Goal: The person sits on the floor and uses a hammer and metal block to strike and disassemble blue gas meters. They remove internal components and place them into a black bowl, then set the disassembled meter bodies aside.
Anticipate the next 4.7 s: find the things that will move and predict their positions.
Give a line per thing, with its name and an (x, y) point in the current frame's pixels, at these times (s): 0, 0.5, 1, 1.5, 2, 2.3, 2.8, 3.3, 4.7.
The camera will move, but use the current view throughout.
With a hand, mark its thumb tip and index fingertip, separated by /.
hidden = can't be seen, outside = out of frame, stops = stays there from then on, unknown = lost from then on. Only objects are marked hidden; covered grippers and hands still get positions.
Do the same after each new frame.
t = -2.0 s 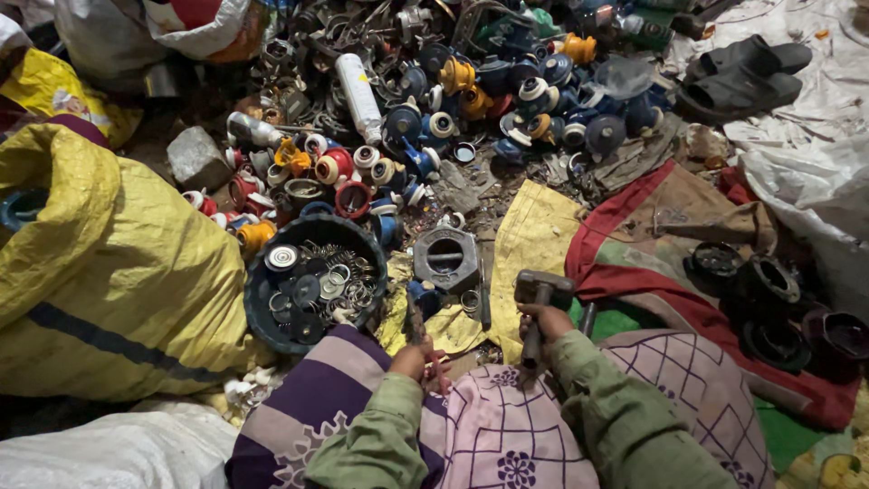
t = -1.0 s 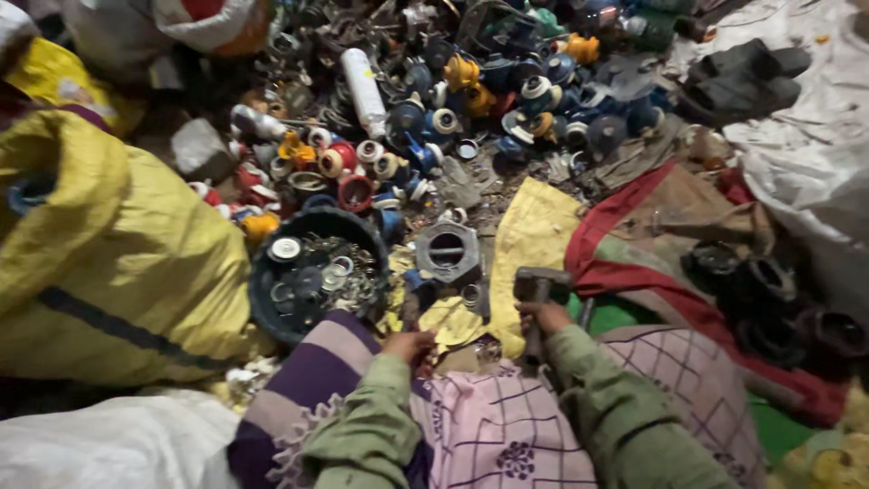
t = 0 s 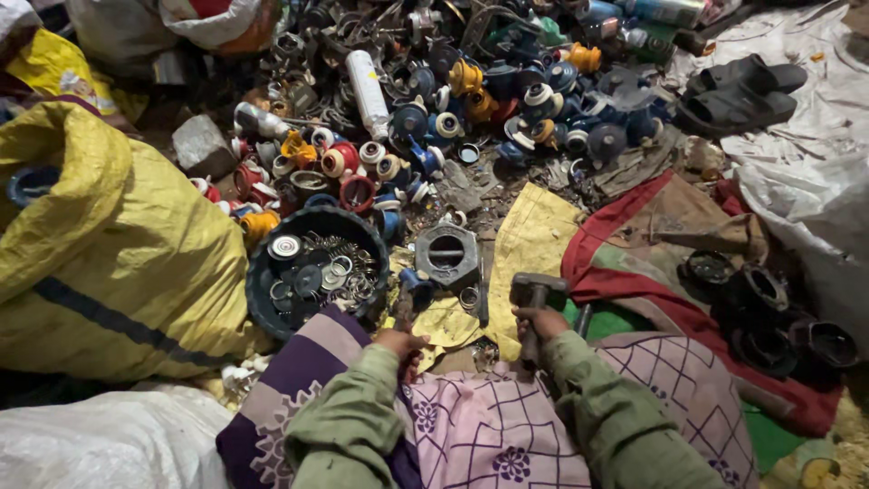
metal hammer: (535, 310) (449, 230) (461, 267) (473, 249) (409, 251) (445, 269) (547, 310) (546, 304) (544, 258)
red-handled pliers: (405, 323) (408, 325) (411, 324) (409, 319) (412, 321) (413, 321) (380, 302) (169, 256) (459, 370)
blue gas meter body: (415, 285) (418, 286) (417, 287) (414, 281) (413, 283) (411, 284) (372, 254) hidden hidden
left hand: (434, 337)/(421, 352) (436, 348)/(426, 352) (432, 350)/(423, 359) (433, 341)/(424, 349) (440, 347)/(429, 359) (432, 349)/(427, 354) (400, 325)/(400, 319) (184, 249)/(193, 254) (464, 288)/(451, 287)
right hand: (516, 311)/(521, 311) (469, 294)/(477, 244) (481, 312)/(484, 271) (491, 301)/(509, 258) (457, 304)/(450, 266) (469, 311)/(474, 269) (526, 305)/(535, 303) (526, 305)/(528, 297) (520, 291)/(522, 282)

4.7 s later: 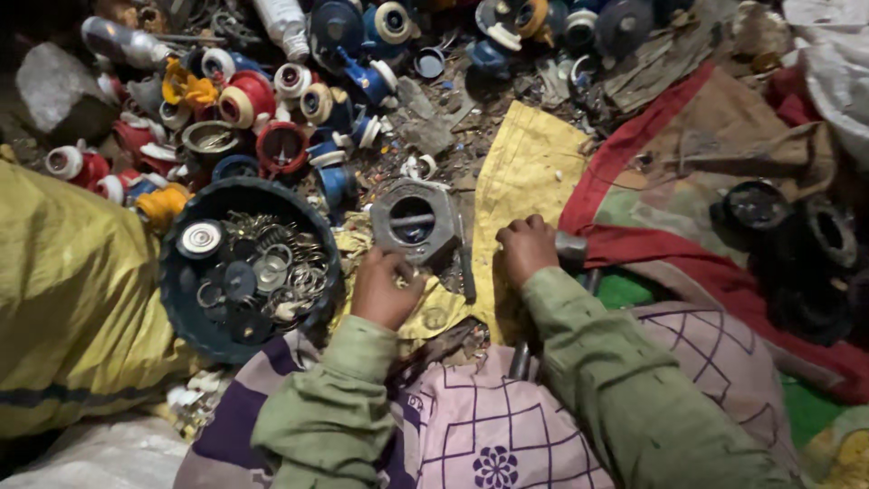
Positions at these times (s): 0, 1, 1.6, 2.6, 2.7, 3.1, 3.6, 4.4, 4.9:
bunch of metal rings: (405, 278) (401, 279) (322, 283) (334, 270) stops
white plastic pieces: (418, 167) (418, 167) (418, 167) (412, 157) (421, 148) (407, 97) (399, 98) (385, 99) hidden
left hand: (423, 279)/(407, 278) (416, 293)/(405, 284) (315, 260)/(323, 251) (332, 257)/(337, 250) (328, 255)/(334, 247) (332, 255)/(339, 247) stops
right hand: (499, 255)/(501, 243) (491, 228)/(494, 221) (430, 164)/(444, 155) (419, 151)/(419, 146) (426, 150)/(427, 137) (406, 114)/(413, 96) (389, 122)/(388, 100) (382, 116)/(395, 109) (410, 168)/(417, 156)

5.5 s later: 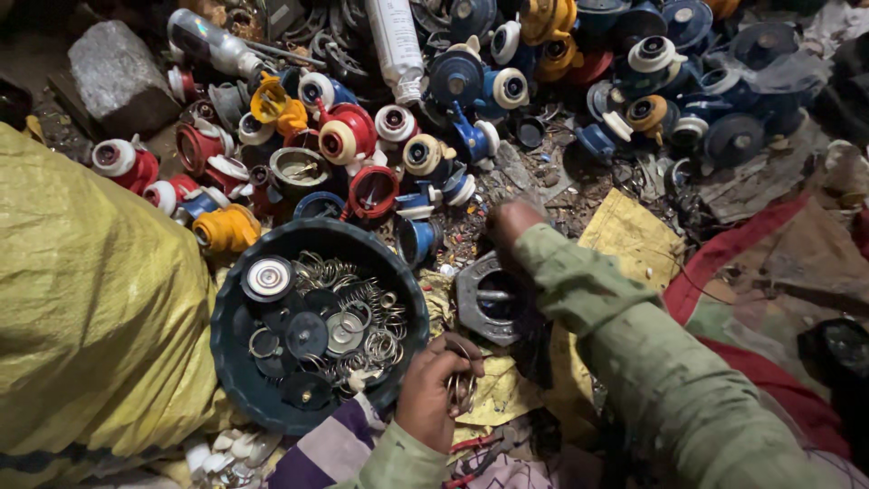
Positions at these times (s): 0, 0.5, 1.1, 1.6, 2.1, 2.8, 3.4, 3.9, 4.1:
bunch of metal rings: (460, 376) (458, 379) (452, 378) (449, 387) (449, 385) (456, 383) (447, 378) stops
white plastic pieces: hidden (563, 212) (532, 231) hidden hidden hidden hidden (814, 280) (762, 285)
left hand: (461, 363)/(470, 355) (457, 364)/(465, 355) (450, 360)/(461, 352) (445, 365)/(454, 354) (446, 364)/(456, 352) (453, 383)/(466, 372) (446, 360)/(456, 352) stops
right hand: (492, 229)/(495, 226) (550, 210)/(553, 208) (543, 238)/(542, 232) (542, 265)/(526, 257) (552, 256)/(555, 244) (647, 271)/(656, 269) (660, 300)/(664, 293) (838, 253)/(819, 254) (782, 249)/(770, 256)

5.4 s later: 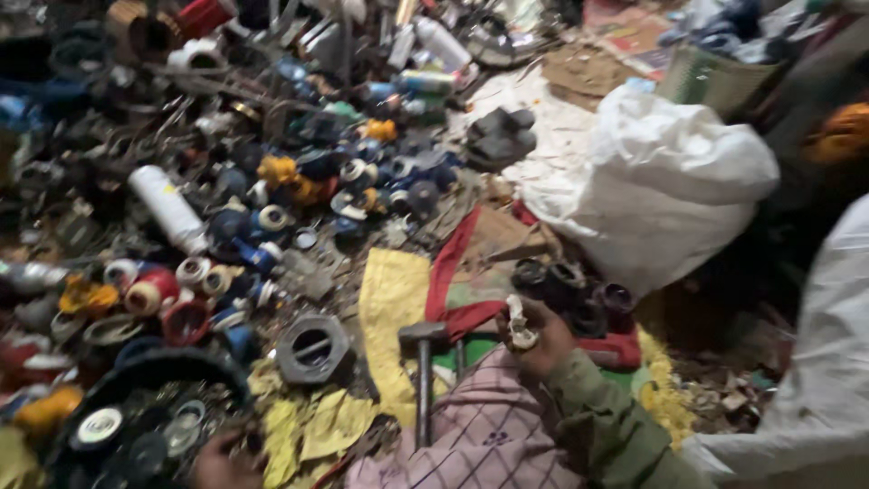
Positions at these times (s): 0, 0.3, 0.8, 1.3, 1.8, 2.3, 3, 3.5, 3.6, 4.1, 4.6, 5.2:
bunch of metal rings: (244, 446) (266, 460) (309, 488) (341, 472) outside (157, 448) stops
left hand: (240, 433)/(250, 422) (284, 395)/(293, 385) (303, 475)/(317, 452) outside/(327, 457) outside (198, 461)/(222, 439) (258, 421)/(266, 412) (292, 420)/(304, 416) stops
right hand: (530, 298)/(515, 300) (702, 146)/(663, 148) (440, 307)/(423, 320) (357, 471)/(337, 448) (375, 391)/(372, 393) (374, 394)/(375, 393) (392, 309)/(391, 289) (380, 216)/(384, 202) (378, 218)/(383, 207) (423, 206)/(415, 209) (412, 213)/(422, 207) (398, 206)/(397, 200)

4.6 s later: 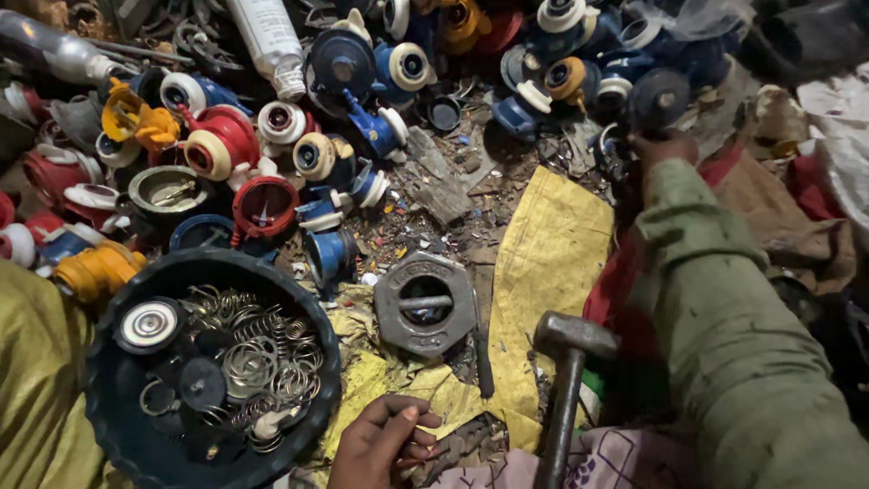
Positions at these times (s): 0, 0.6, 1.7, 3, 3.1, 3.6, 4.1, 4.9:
small blue plastic piece: hidden hidden hidden (383, 431) (386, 426) (391, 425) (373, 418) (369, 415)
left hand: (408, 411)/(422, 407) (411, 416)/(424, 411) (409, 411)/(423, 407) (362, 387)/(384, 396) (372, 385)/(392, 395) (388, 385)/(402, 397) (364, 377)/(388, 373) (351, 370)/(384, 367)
right hand: (633, 135)/(651, 130) (629, 125)/(631, 114) (616, 130)/(621, 118) (572, 167)/(573, 153) (549, 158)/(547, 147) (452, 131)/(458, 130) (433, 154)/(430, 141) (406, 190)/(421, 183)

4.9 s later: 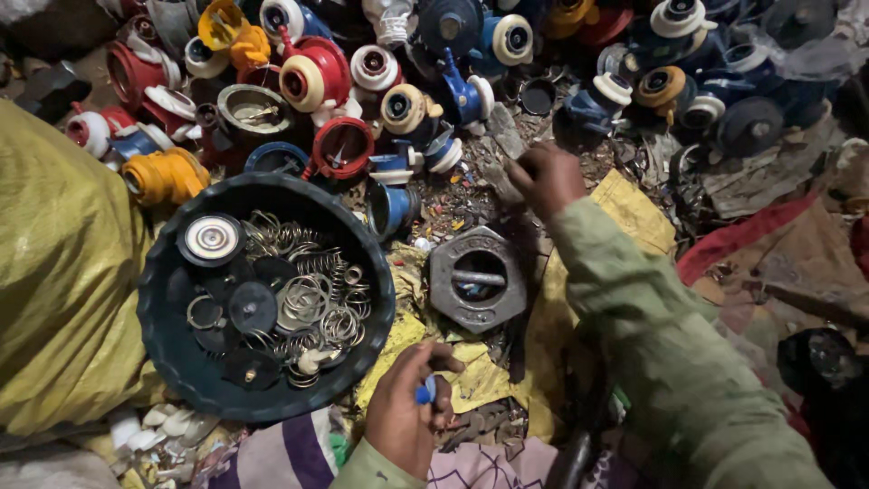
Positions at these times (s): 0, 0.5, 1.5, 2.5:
round dark metal cap: (538, 96) (535, 91) outside hidden
left hand: (416, 341)/(446, 347) (441, 346)/(455, 374) (462, 326)/(471, 331) (482, 436)/(497, 429)
right hand: (497, 173)/(512, 170) (509, 145)/(519, 101) outside/(777, 484) (716, 420)/(696, 412)

